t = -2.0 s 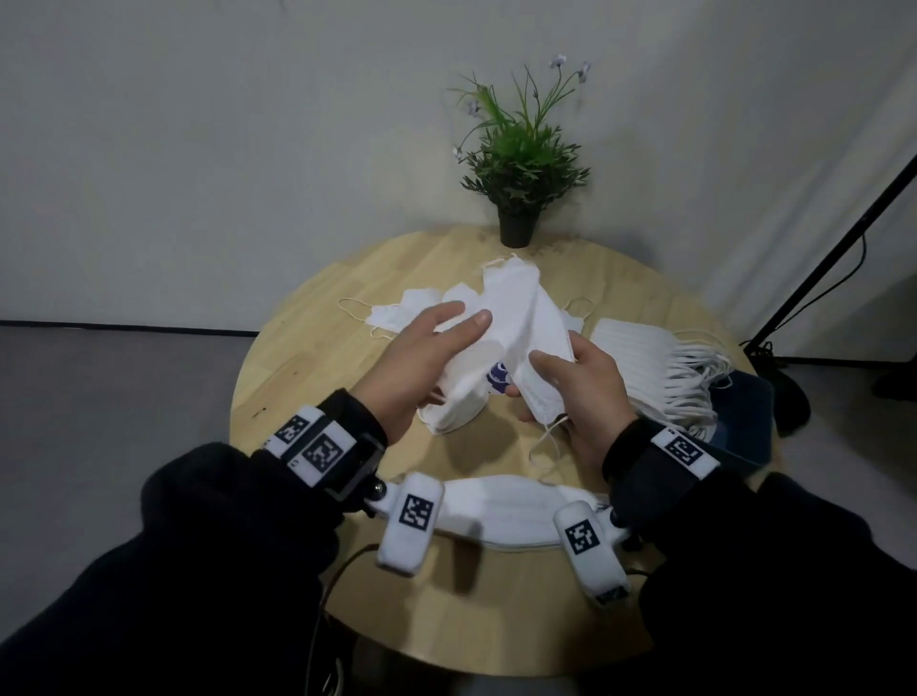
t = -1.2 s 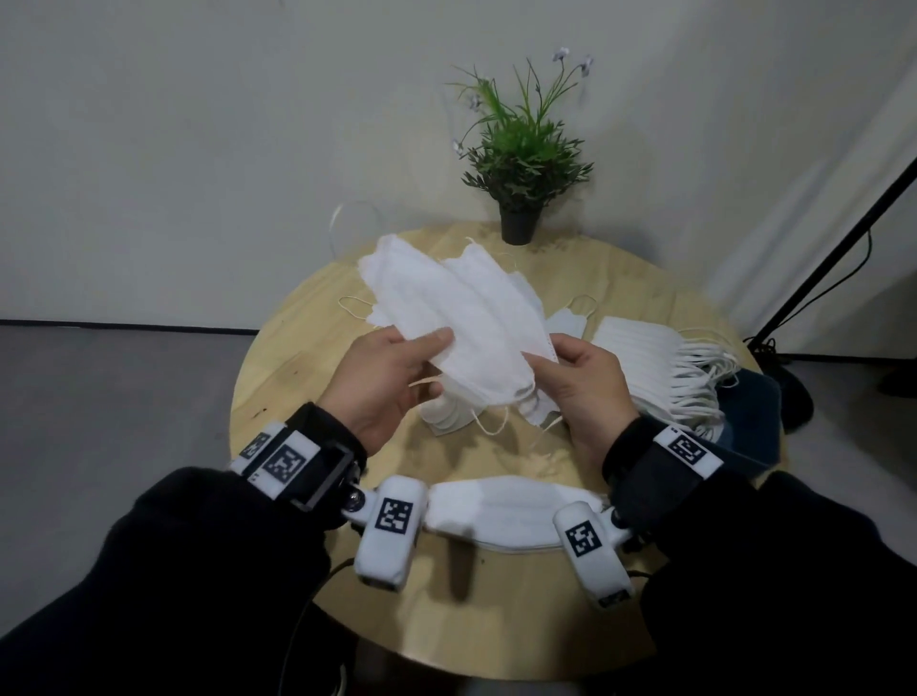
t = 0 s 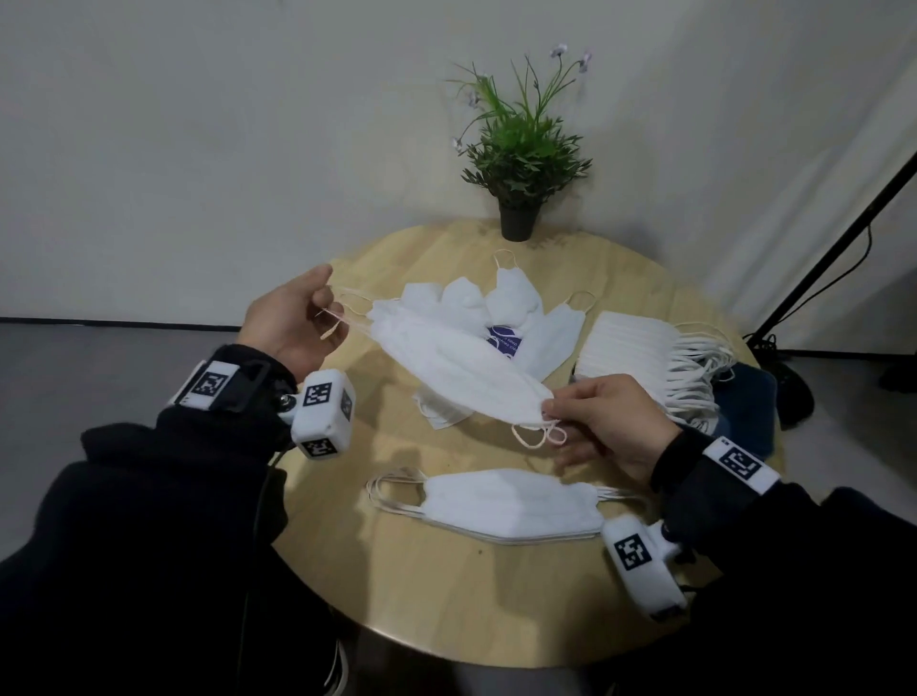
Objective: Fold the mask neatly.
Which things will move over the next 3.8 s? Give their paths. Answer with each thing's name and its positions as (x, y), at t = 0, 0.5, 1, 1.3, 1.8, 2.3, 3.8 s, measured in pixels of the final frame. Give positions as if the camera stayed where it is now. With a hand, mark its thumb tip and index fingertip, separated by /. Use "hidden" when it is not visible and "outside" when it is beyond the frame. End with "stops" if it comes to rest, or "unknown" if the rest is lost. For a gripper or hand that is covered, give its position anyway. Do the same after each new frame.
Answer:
long white face mask: (461, 366) (506, 371) (513, 490) (509, 498) hidden hidden hidden
long white face mask: (458, 362) (506, 369) (513, 487) (509, 495) (511, 497) (514, 503) hidden
long white face mask: (550, 342) (550, 342) (550, 342) (550, 342) (550, 342) (550, 342) (788, 313)
left hand: (331, 273)/(331, 274) (357, 343)/(356, 311) (375, 464)/(383, 447) (397, 473)/(391, 465) (451, 533)/(488, 477) (459, 539)/(485, 486) (612, 294)/(598, 309)
right hand: (540, 408)/(542, 419) (642, 366)/(667, 362) (639, 479)/(632, 474) (620, 500)/(621, 486) (561, 553)/(525, 451) (561, 542)/(528, 453) (633, 321)/(626, 310)

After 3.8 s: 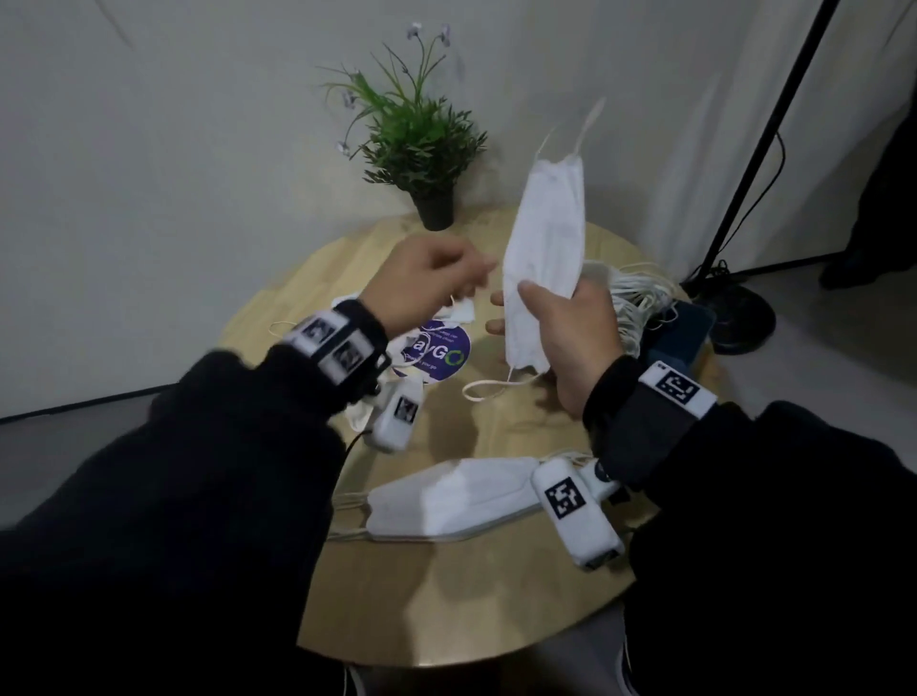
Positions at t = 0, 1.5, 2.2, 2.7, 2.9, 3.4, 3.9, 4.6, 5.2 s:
long white face mask: (545, 263) (495, 323) (440, 344) (425, 339) (415, 342) (348, 354) (342, 357) (421, 510) hidden
long white face mask: hidden (399, 302) (453, 313) (375, 350) (386, 341) (376, 347) (388, 344) (450, 495) (451, 501)
left hand: (493, 268)/(486, 285) (392, 307)/(382, 309) (395, 355)/(398, 357) (375, 346)/(371, 336) (366, 332)/(375, 323) (366, 329)/(355, 319) (257, 339)/(251, 338) (318, 516)/(324, 490) (403, 558)/(411, 495)
right hand: (522, 289)/(514, 280) (508, 325)/(496, 320) (460, 334)/(467, 304) (462, 330)/(458, 331) (452, 344)/(452, 351) (429, 404)/(424, 395) (554, 315)/(571, 320) (583, 447)/(564, 440) (512, 532)/(457, 443)

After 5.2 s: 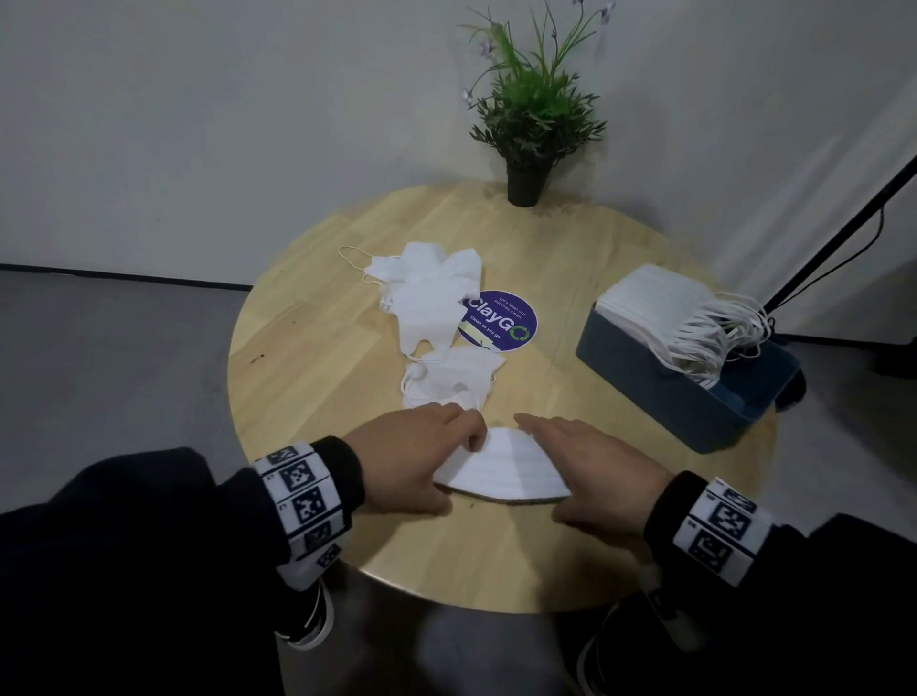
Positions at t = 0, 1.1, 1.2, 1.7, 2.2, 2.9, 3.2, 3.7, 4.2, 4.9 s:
stack of long white masks: (502, 466) (501, 432) (505, 435) (465, 429) (482, 401) (511, 354) (539, 370) (662, 315) (583, 344) (549, 301)
left hand: (448, 502)/(469, 447) (494, 467)/(479, 413) (501, 462)/(484, 422) (466, 436)/(480, 413) (509, 393)/(510, 383) (521, 376)/(525, 343) (552, 389)/(553, 382) (475, 320)/(478, 323) (511, 378)/(506, 379) (504, 354)/(527, 337)
right hand: (552, 508)/(518, 412) (505, 453)/(518, 427) (499, 457)/(512, 431) (614, 335)/(644, 351) (507, 380)/(504, 359) (551, 291)/(528, 278) (546, 304)/(538, 298) (689, 279)/(700, 273) (588, 293)/(588, 273) (516, 265)/(511, 253)

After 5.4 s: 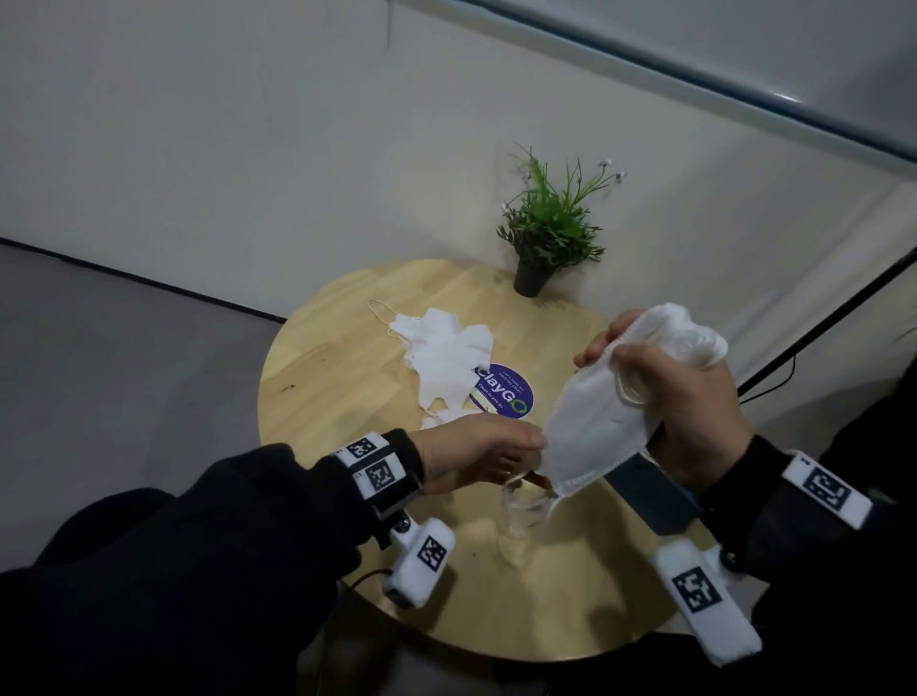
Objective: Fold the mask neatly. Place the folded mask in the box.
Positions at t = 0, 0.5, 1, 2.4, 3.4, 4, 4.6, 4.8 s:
stack of long white masks: (616, 402) (667, 397) (640, 396) (504, 400) (537, 343) (550, 387) (561, 433) (566, 436)
blue box of masks: (655, 491) (655, 491) (655, 491) (655, 491) (570, 483) (557, 492) (571, 493) (571, 493)
left hand: (546, 457)/(554, 459) (506, 406)/(514, 411) (530, 418)/(542, 420) (487, 442)/(497, 420) (529, 391)/(525, 351) (533, 423)/(533, 393) (527, 439)/(535, 434) (537, 428)/(555, 414)
right hand: (613, 359)/(610, 342) (689, 371)/(702, 353) (666, 372)/(673, 350) (607, 359)/(644, 348) (550, 540)/(528, 439) (533, 546)/(503, 443) (577, 431)/(566, 390) (599, 438)/(586, 428)

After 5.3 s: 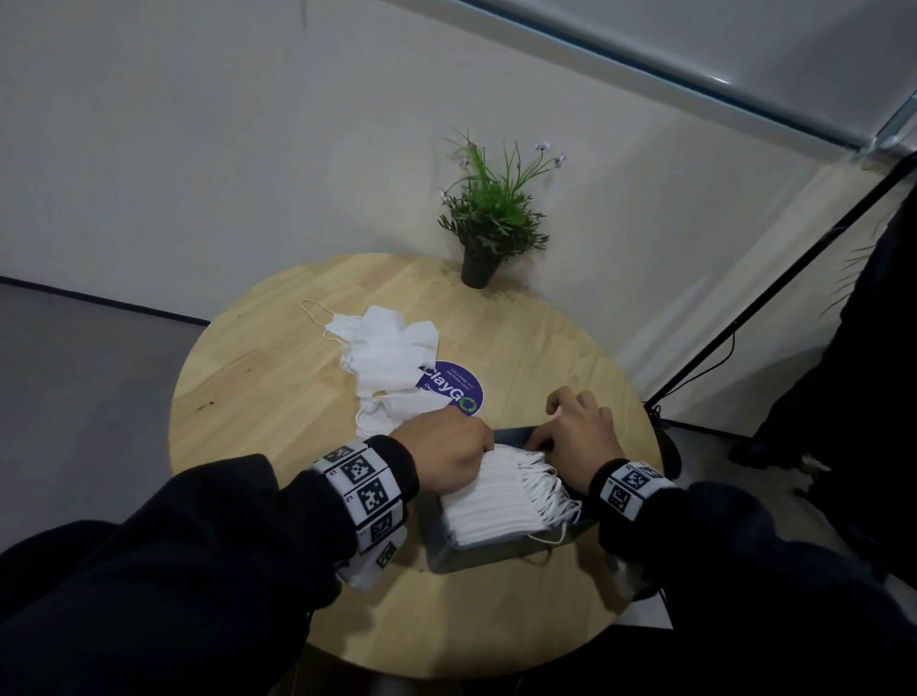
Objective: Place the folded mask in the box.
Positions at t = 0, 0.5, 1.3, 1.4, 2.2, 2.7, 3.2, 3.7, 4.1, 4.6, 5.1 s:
blue box of masks: (509, 502) (509, 502) (491, 504) (496, 500) (540, 475) (554, 472) (584, 430) stops
small white folding mask: (390, 413) (390, 413) (390, 413) (390, 413) (390, 413) (390, 413) (390, 413) (422, 418) (470, 399) (498, 456) (506, 444)
left hand: (464, 447)/(474, 464) (440, 452)/(453, 458) (450, 480)/(440, 477) (464, 483)/(449, 466) (519, 422)/(487, 392) (545, 410)/(501, 385) (508, 400)/(502, 406) (410, 404)/(416, 408) (437, 402)/(454, 399) (484, 413)/(485, 426) (475, 457)/(487, 439)
right hand: (536, 449)/(525, 449) (527, 449)/(525, 471) (500, 437)/(475, 476) (511, 435)/(480, 469) (591, 417)/(571, 448) (630, 465)/(603, 473) (664, 449)/(665, 454) (473, 441)/(469, 430) (478, 398)/(468, 393) (476, 421)/(492, 434) (503, 411)/(493, 420)

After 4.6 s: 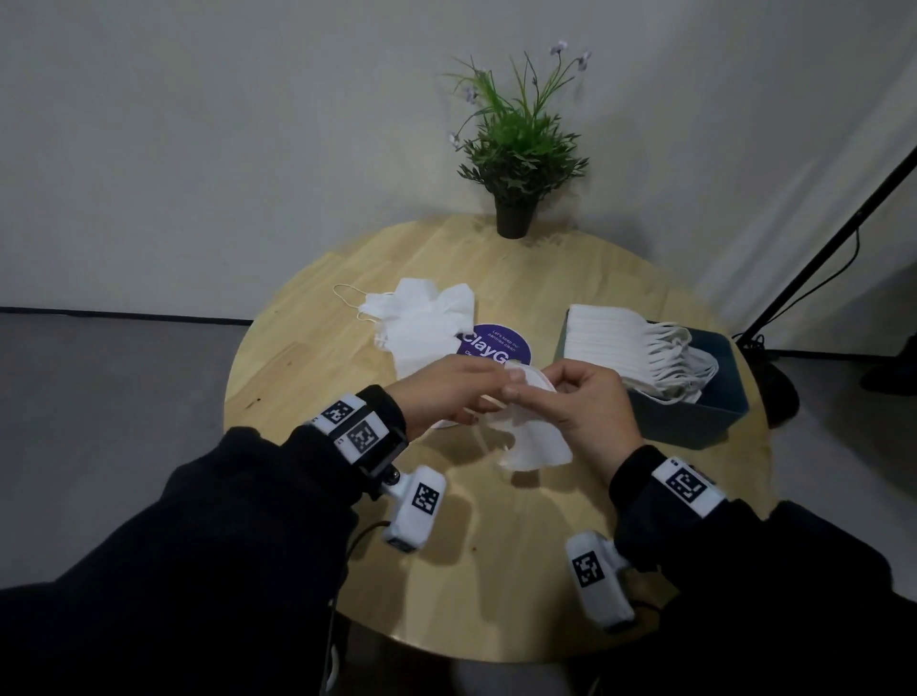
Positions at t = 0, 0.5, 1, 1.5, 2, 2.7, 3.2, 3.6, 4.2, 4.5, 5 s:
small white folding mask: (530, 423) (539, 408) (512, 490) (498, 497) stops
small white folding mask: hidden hidden (442, 400) (455, 401) (446, 411) (514, 389) (422, 417) (486, 379) (523, 378) (538, 382) (553, 385)
left hand: (517, 375)/(522, 390) (514, 425)/(529, 403) (457, 481)/(452, 479) (428, 430)/(439, 418) (421, 426)/(433, 405) (459, 393)/(456, 375) (432, 375)/(442, 364) (456, 316)/(463, 301) (409, 388)/(394, 383) (439, 344)/(427, 347) (447, 312)/(442, 296)
right hand: (503, 387)/(530, 398) (534, 371)/(530, 381) (543, 473)/(550, 468) (512, 493)/(509, 462) (506, 425)/(507, 431) (540, 378)/(524, 383) (504, 399)/(502, 408) (494, 389)/(485, 393) (544, 378)/(539, 390) (550, 379)/(543, 387) (563, 379)/(553, 385)

